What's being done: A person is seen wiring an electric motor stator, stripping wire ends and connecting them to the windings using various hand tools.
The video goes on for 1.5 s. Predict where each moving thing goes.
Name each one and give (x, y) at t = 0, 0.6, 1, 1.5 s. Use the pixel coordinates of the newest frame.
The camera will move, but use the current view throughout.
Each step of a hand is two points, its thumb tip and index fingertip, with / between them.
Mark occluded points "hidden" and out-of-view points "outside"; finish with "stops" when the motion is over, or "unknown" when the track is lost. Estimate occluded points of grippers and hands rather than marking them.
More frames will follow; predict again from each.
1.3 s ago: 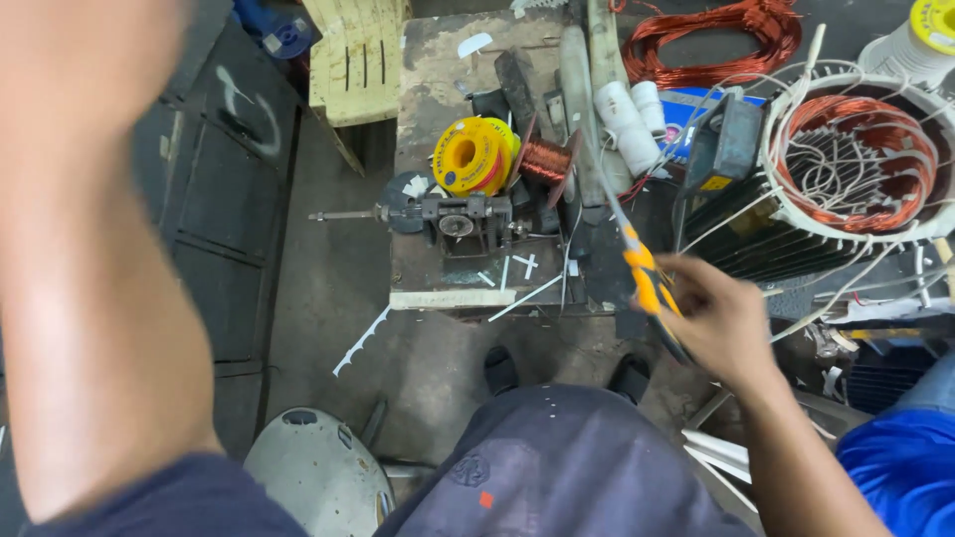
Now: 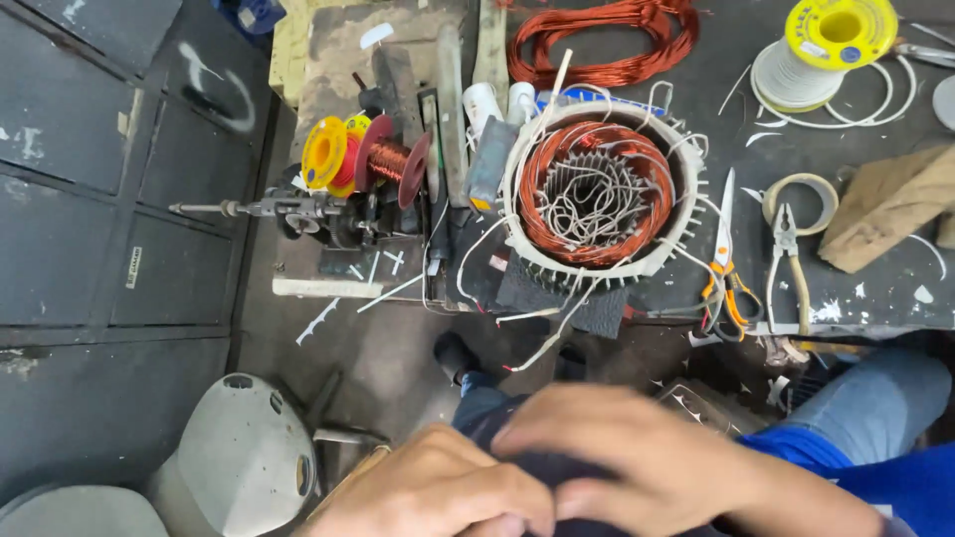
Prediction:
short thin red wire: hidden hidden (454, 369) (610, 422)
left hand: (523, 527)/(533, 524) (474, 372)/(474, 336) (389, 323)/(386, 331) (423, 273)/(438, 260)
right hand: (584, 487)/(528, 429) (533, 409)/(527, 403) (532, 414)/(527, 415) (640, 450)/(634, 434)

